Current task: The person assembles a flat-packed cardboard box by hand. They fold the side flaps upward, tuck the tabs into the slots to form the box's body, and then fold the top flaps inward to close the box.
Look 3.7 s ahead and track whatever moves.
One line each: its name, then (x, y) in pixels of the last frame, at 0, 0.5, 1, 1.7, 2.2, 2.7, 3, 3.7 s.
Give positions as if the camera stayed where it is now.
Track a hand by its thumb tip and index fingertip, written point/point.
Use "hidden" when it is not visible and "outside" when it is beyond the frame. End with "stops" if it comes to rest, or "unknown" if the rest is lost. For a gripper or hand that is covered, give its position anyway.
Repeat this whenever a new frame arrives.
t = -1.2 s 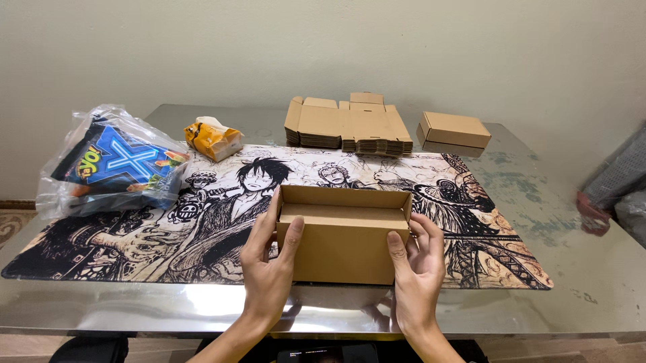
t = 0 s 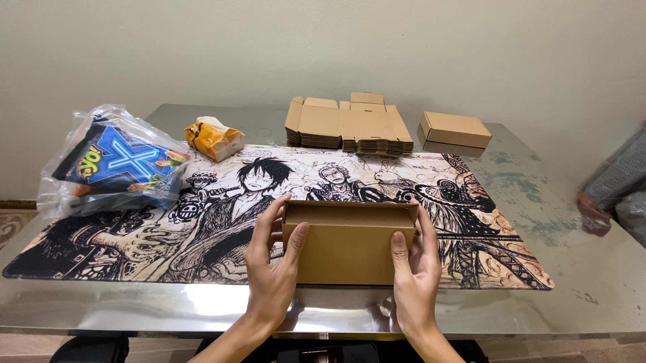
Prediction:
left hand: (305, 233)/(288, 200) (305, 233)/(292, 204) (306, 232)/(294, 206) (304, 232)/(294, 208) (305, 232)/(294, 208) (303, 236)/(297, 223) stops
right hand: (399, 240)/(417, 211) (398, 240)/(416, 208) (398, 240)/(415, 209) (397, 240)/(415, 210) (397, 240)/(414, 211) (398, 241)/(407, 225) stops

